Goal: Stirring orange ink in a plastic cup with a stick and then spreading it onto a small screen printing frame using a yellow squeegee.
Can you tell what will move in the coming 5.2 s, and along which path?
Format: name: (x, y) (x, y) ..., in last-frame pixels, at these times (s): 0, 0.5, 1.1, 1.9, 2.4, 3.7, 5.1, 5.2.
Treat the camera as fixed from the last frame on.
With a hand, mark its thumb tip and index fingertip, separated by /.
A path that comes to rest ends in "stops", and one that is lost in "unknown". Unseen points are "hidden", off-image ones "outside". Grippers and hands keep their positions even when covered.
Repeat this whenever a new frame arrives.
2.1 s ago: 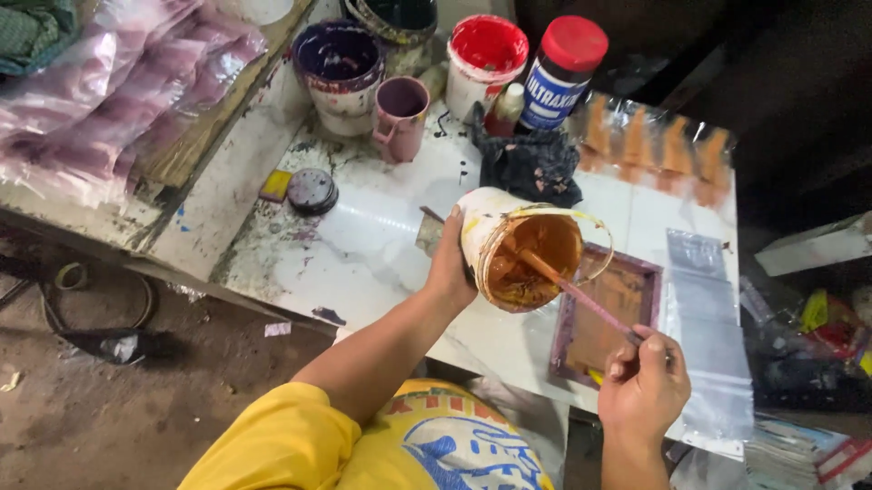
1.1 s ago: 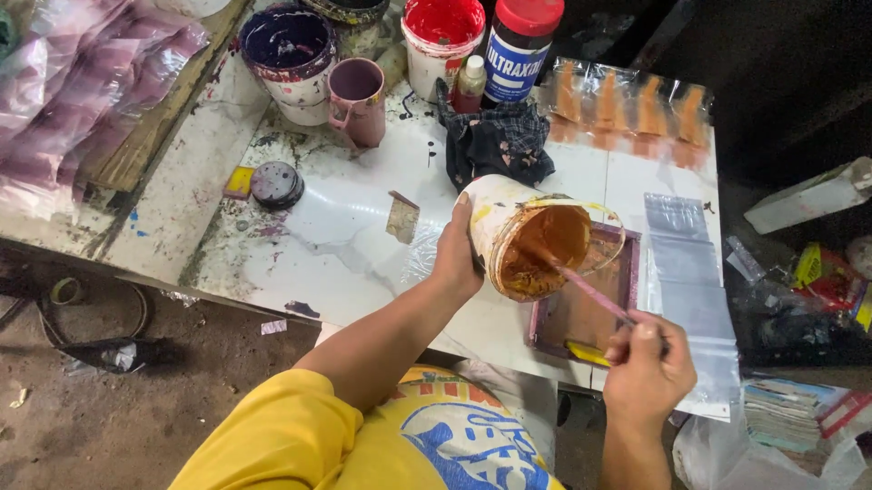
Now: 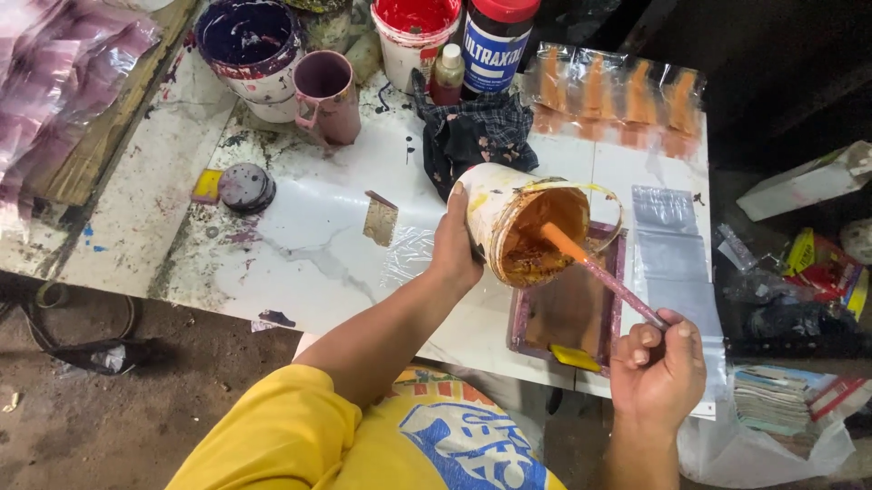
white plastic bucket of orange ink: (525, 226) (479, 215) (444, 221) (427, 227) (430, 229) (437, 232) (450, 234) (420, 230)
pink stirring stick: (604, 276) (649, 288) (604, 277) (602, 283) (600, 283) (612, 279) (507, 292) (444, 130)
left hand: (459, 186)/(483, 196) (415, 184)/(441, 187) (384, 176)/(414, 186) (372, 194)/(408, 196) (374, 196)/(409, 195) (383, 196)/(410, 200) (395, 196)/(431, 202) (364, 193)/(407, 183)
right hand: (680, 323)/(664, 317) (709, 337)/(706, 340) (644, 299)/(637, 299) (619, 317)/(618, 305) (620, 324)/(621, 310) (640, 326)/(638, 313) (510, 324)/(536, 284) (560, 329)/(569, 280)

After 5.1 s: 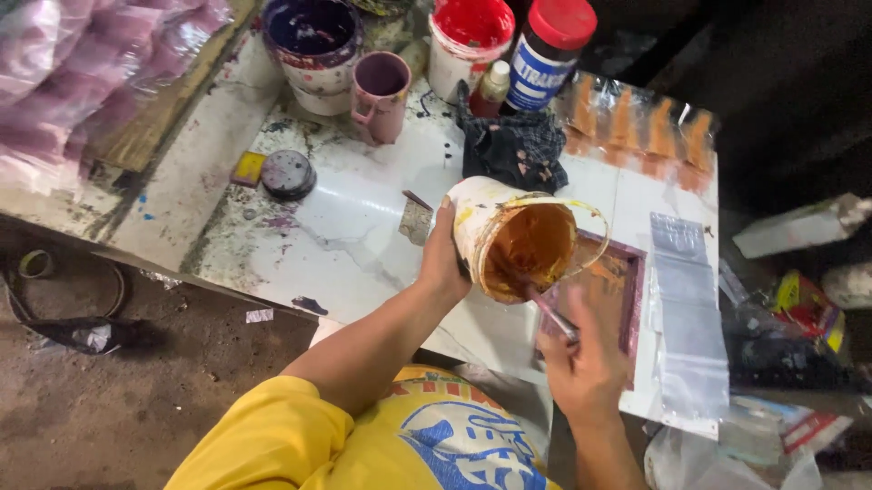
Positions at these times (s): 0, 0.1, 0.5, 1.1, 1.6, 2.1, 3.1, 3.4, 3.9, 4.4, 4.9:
white plastic bucket of orange ink: (512, 240) (487, 232) (420, 226) (427, 157) (448, 134) (447, 123) (493, 151) stops
pink stirring stick: (541, 302) (499, 138) stops
yellow squeegee: (603, 368) (603, 368) (603, 368) (603, 368) (603, 368) (603, 368) (603, 368) (601, 367) (584, 366) (619, 323) (608, 255)
left hand: (447, 199)/(473, 210) (420, 193)/(455, 189) (352, 184)/(410, 189) (371, 157)/(374, 172) (391, 148)/(408, 152) (400, 149)/(398, 148) (570, 341)/(568, 316) (578, 349)/(572, 290) (556, 353)/(567, 288) (560, 363)/(567, 289) (569, 366)/(566, 288)
right hand: (548, 332)/(578, 296) (601, 340)/(605, 295) (464, 279)/(461, 246) (455, 229)/(459, 198) (470, 197)/(477, 178) (470, 186)/(485, 164) (623, 395)/(628, 380) (601, 380)/(604, 361) (599, 382)/(596, 375) (621, 336)/(624, 333) (615, 265)/(617, 261)

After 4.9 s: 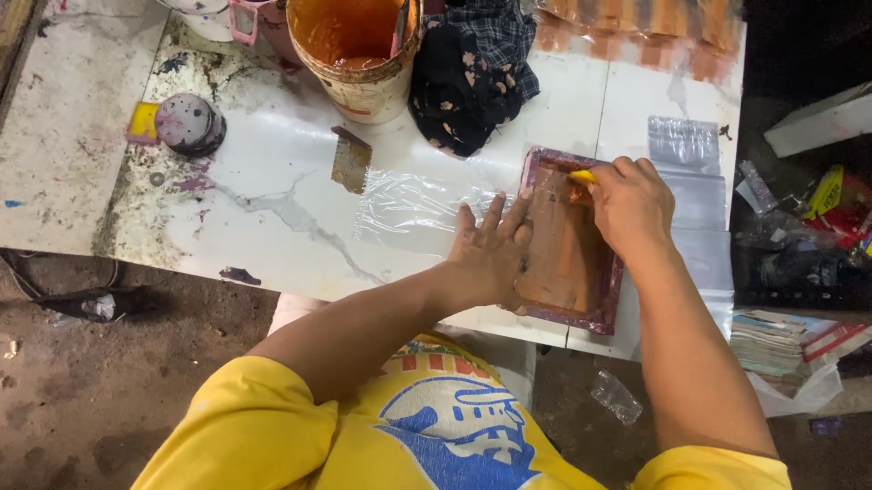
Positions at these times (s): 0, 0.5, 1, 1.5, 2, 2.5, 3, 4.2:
yellow squeegee: (585, 177) (581, 180) (567, 257) (588, 218) (565, 243) (593, 191) (560, 292) (579, 239)
right hand: (594, 188)/(597, 183) (591, 187)/(593, 187) (581, 270)/(582, 268) (596, 231)/(602, 220) (574, 256)/(572, 253) (601, 202)/(603, 197) (571, 306)/(566, 302) (585, 251)/(588, 244)

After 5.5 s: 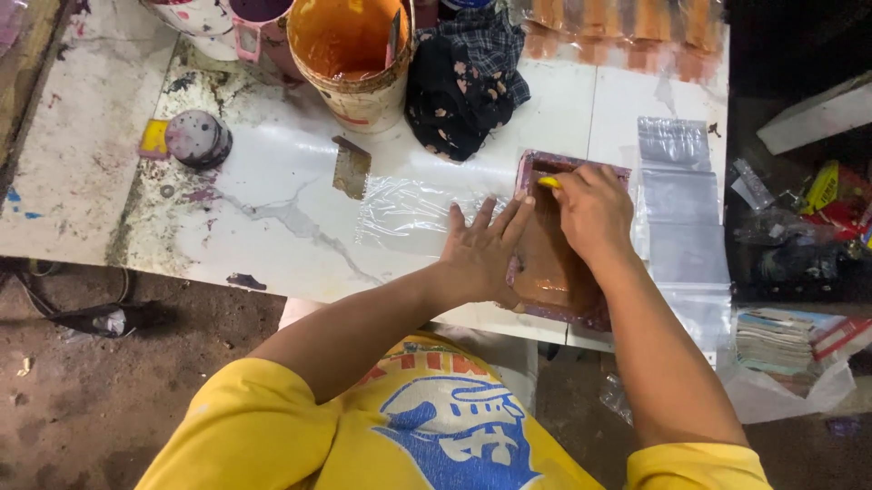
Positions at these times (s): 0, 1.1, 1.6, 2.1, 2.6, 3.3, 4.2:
yellow squeegee: (552, 182) (579, 178) (556, 293) (573, 184) (552, 292) (574, 228) (574, 184)
left hand: (520, 309)/(530, 203) (522, 312)/(526, 218) stops
right hand: (558, 188)/(558, 184) (586, 188)/(585, 181) (574, 313)/(568, 303) (579, 194)/(578, 188) (561, 305)/(558, 297) (580, 233)/(580, 232) (582, 192)/(581, 190)

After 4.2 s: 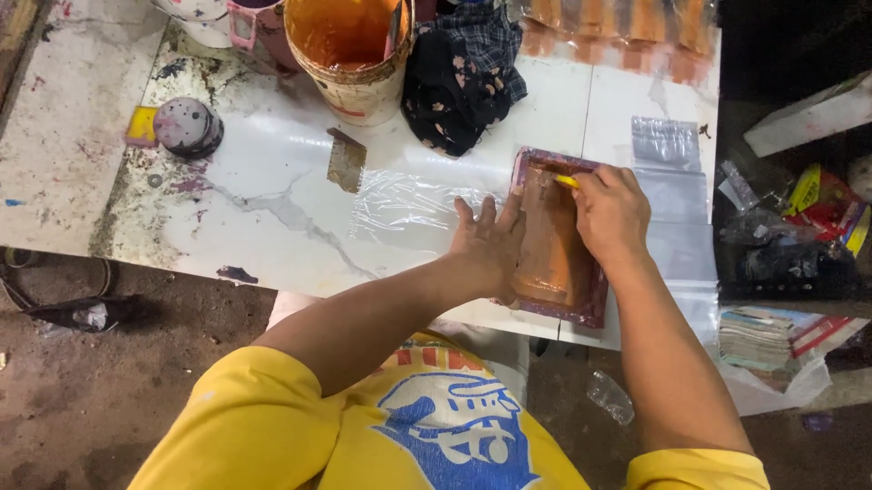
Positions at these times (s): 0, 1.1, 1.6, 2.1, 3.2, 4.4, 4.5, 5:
yellow squeegee: (570, 181) (570, 179) (548, 287) (570, 185) (569, 203) (619, 235) (616, 236) (605, 237)
right hand: (577, 189)/(577, 187) (578, 188)/(577, 185) (559, 294)/(558, 289) (578, 192)/(578, 192) (574, 210)/(574, 205) (630, 237)/(625, 232) (627, 239)/(622, 234) (620, 241)/(617, 229)

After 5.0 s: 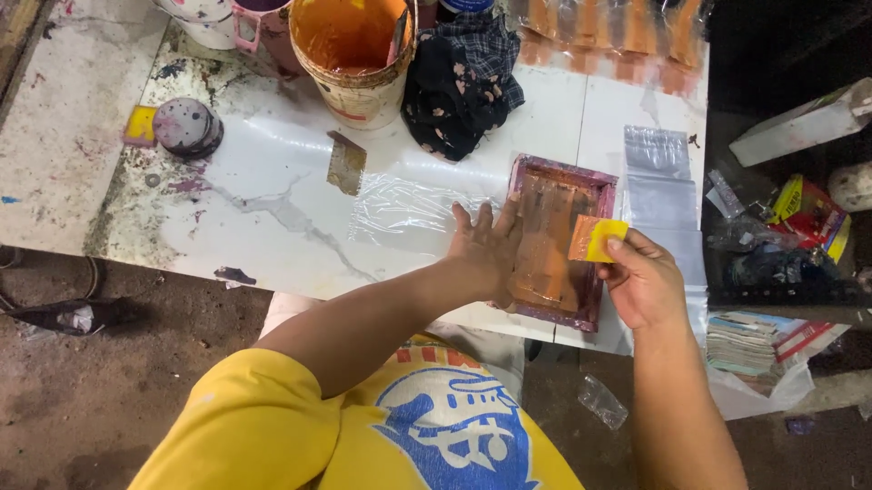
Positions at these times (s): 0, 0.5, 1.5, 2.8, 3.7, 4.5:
yellow squeegee: (598, 240) (589, 249) (563, 179) (595, 190) (574, 188) (524, 220)
left hand: (506, 314)/(517, 225) (508, 313)/(517, 223) (505, 311)/(517, 220) (504, 310)/(520, 219) (506, 312)/(517, 219) (513, 307)/(515, 202)
right hand: (612, 243)/(610, 232) (597, 260)/(598, 240) (574, 188)/(571, 181) (599, 198)/(604, 196) (580, 200)/(583, 193) (537, 227)/(531, 226)

